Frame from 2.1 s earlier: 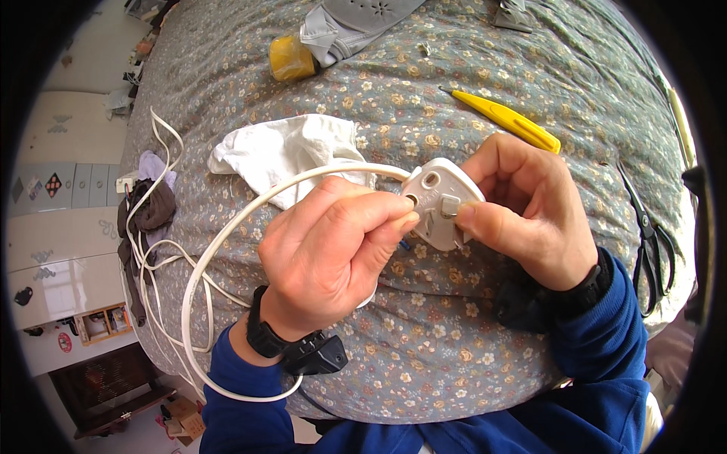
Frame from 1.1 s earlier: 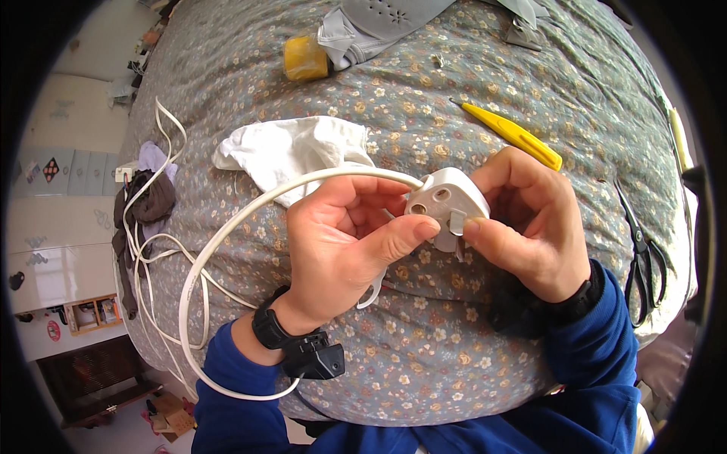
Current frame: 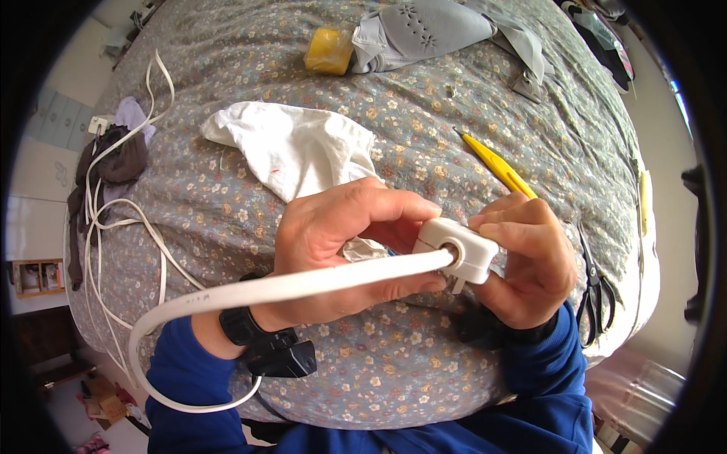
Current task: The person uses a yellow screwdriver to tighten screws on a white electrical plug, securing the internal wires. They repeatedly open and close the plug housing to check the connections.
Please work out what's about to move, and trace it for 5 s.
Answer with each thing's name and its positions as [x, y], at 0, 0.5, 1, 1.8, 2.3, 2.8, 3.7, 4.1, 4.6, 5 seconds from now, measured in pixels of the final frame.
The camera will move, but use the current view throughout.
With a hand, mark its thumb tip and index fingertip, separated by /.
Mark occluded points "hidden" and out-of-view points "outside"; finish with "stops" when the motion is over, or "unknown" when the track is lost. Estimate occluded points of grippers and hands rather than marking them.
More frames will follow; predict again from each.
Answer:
white electrical plug with cord: [457, 250] [446, 268] [439, 243] [436, 239] [428, 243] [419, 244] [423, 239] stops
left hand: [438, 283]/[432, 213] [421, 298]/[427, 232] [426, 263]/[408, 219] [412, 249]/[415, 226] [415, 230]/[418, 216] [413, 218]/[413, 211] [412, 227]/[412, 217] [414, 226]/[412, 214] [415, 231]/[409, 221] [419, 238]/[413, 224]
right hand: [460, 265]/[481, 232] [450, 277]/[472, 242] [456, 264]/[456, 236] [445, 253]/[445, 233] [434, 254]/[436, 240] [436, 247]/[423, 238] [435, 251]/[429, 231] [438, 249]/[430, 228] [432, 251]/[432, 234] [430, 243]/[434, 236]

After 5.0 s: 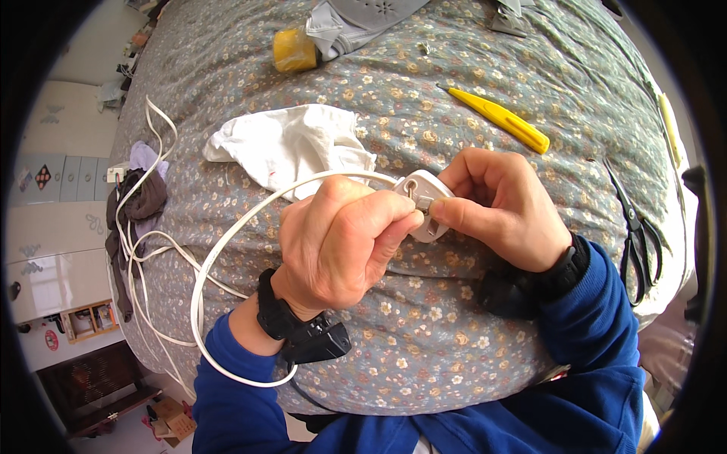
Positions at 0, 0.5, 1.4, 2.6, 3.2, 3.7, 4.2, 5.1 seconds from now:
white electrical plug with cord: [424, 203] [431, 183] [406, 178] [340, 143] [335, 136] [338, 138] stops
yellow screwdriver: [499, 117] [499, 117] [499, 117] [463, 99] [421, 194] [422, 198] [417, 198] [407, 179]
left hand: [413, 207]/[397, 194] [393, 199]/[395, 161] [386, 185]/[389, 160] [325, 140]/[316, 123] [328, 139]/[311, 125] [336, 145]/[315, 131] [340, 150]/[320, 131] [345, 151]/[324, 133]
right hand: [435, 211]/[441, 202] [452, 182]/[443, 174] [440, 197]/[416, 163] [483, 137]/[483, 102] [446, 216]/[444, 172] [452, 220]/[438, 173] [447, 221]/[435, 177] [445, 185]/[432, 166]

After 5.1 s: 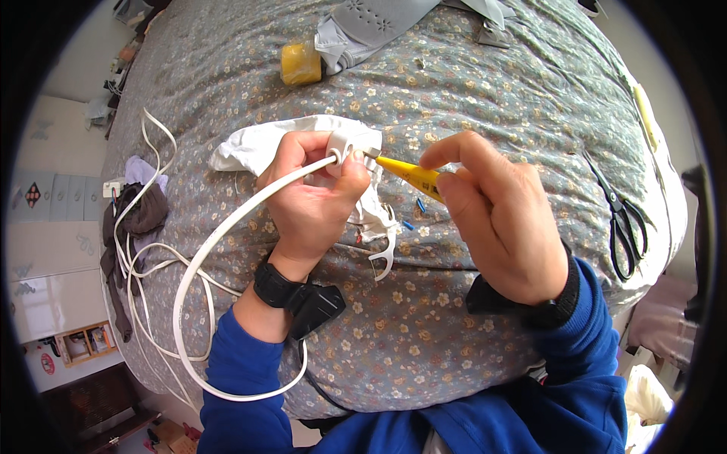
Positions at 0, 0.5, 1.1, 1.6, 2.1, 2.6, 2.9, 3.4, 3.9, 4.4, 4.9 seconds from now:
white electrical plug with cord: [353, 149] [370, 151] [370, 151] [374, 150] [380, 154] [384, 160] [388, 167] [388, 166] [383, 157] stops
yellow screwdriver: [421, 178] [441, 196] [410, 183] [436, 192] [416, 184] [453, 216] [460, 212] [465, 224] [469, 216] [464, 194] [458, 189]
left hand: [356, 158]/[336, 142] [373, 163]/[349, 150] [372, 163]/[351, 147] [376, 158]/[357, 148] [382, 168]/[355, 152] [392, 172]/[366, 156] [394, 181]/[370, 163] [398, 178]/[374, 162] [384, 156]/[371, 145] stops
right hand: [453, 182]/[440, 167] [428, 212]/[433, 177] [433, 207]/[443, 209] [422, 197]/[437, 167] [422, 191]/[428, 216] [420, 222]/[435, 177] [441, 220]/[457, 200] [451, 176]/[436, 213] [488, 231]/[471, 184] [472, 203]/[475, 185] [461, 198]/[463, 180]

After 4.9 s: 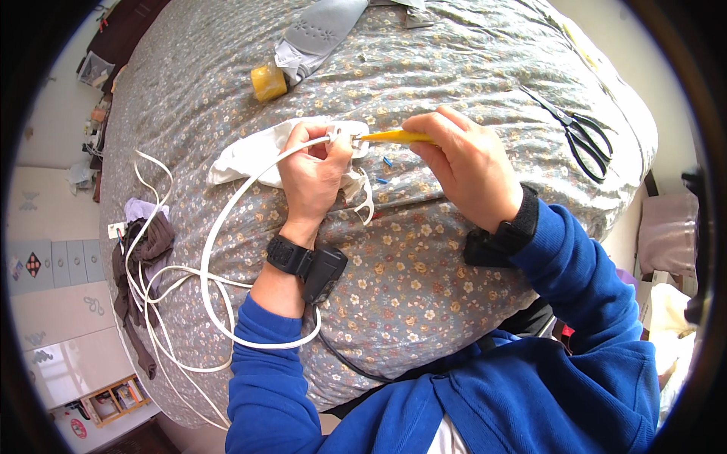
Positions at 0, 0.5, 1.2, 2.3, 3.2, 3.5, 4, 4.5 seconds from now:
yellow screwdriver: [409, 136] [406, 137] [393, 140] [410, 131] [399, 137] [396, 140] [359, 136] [370, 135]
right hand: [416, 145]/[413, 130] [415, 147]/[412, 128] [413, 150]/[409, 137] [414, 144]/[415, 117] [392, 123]/[395, 143] [390, 140]/[390, 112] [391, 154]/[397, 149] [382, 137]/[387, 132]

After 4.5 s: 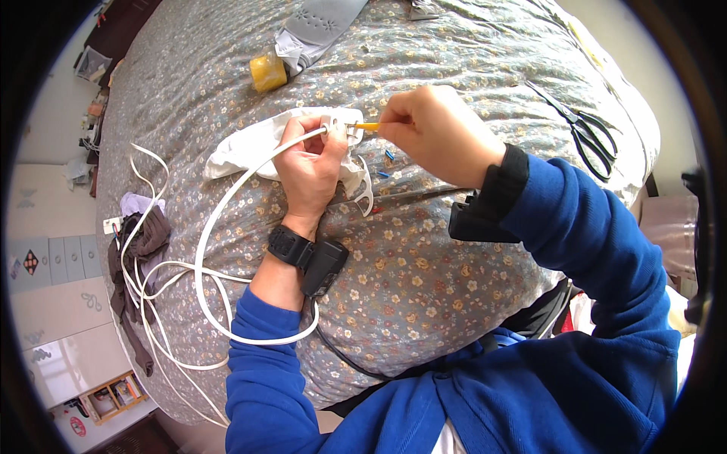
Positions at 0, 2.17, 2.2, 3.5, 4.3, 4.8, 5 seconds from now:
white electrical plug with cord: [343, 125] [358, 128] [358, 128] [328, 114] [340, 117] [344, 121] [345, 122]
yellow screwdriver: [373, 127] [394, 112] [394, 112] [394, 112] [389, 125] [384, 134] [380, 135]
left hand: [341, 127]/[330, 124] [369, 154]/[334, 104] [366, 154]/[335, 103] [341, 134]/[305, 101] [362, 145]/[318, 104] [366, 156]/[322, 111] [368, 158]/[318, 112]
right hand: [386, 129]/[391, 124] [380, 147]/[356, 104] [380, 147]/[357, 104] [408, 144]/[388, 129] [425, 137]/[402, 112] [423, 158]/[395, 123] [421, 163]/[393, 123]

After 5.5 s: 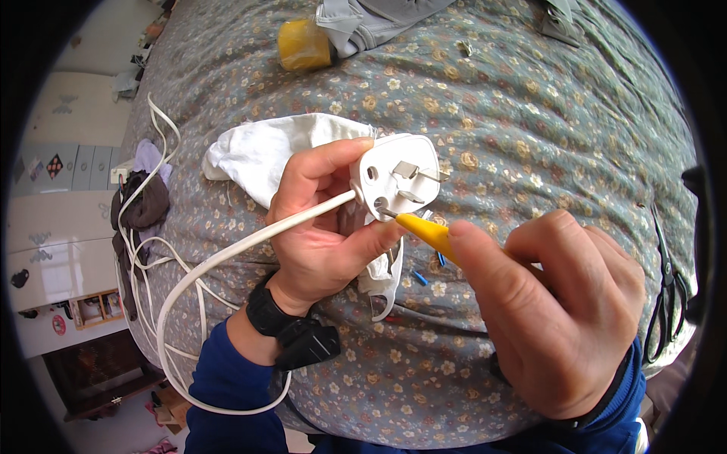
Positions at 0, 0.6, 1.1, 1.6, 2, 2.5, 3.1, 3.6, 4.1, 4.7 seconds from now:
white electrical plug with cord: [396, 176] [404, 185] [407, 190] [397, 181] [399, 171] [396, 172] [399, 176] [400, 177] [394, 176] [401, 180]
yellow screwdriver: [437, 236] [451, 244] [466, 248] [547, 138] [529, 181] [520, 211] [501, 209] [478, 199] [488, 205] [480, 199]
left hand: [405, 239]/[358, 142] [413, 246]/[371, 149] [414, 246]/[372, 147] [408, 237]/[361, 140] [414, 223]/[371, 134] [417, 218]/[372, 140] [417, 226]/[376, 150] [414, 216]/[377, 150] [409, 217]/[368, 152] [415, 224]/[373, 153]
right hand: [483, 275]/[465, 222] [480, 274]/[471, 225] [488, 281]/[475, 239] [547, 162]/[535, 129] [544, 195]/[533, 160] [551, 229]/[537, 187] [527, 222]/[515, 187] [503, 207]/[504, 202] [495, 226]/[505, 212] [502, 213]/[519, 206]

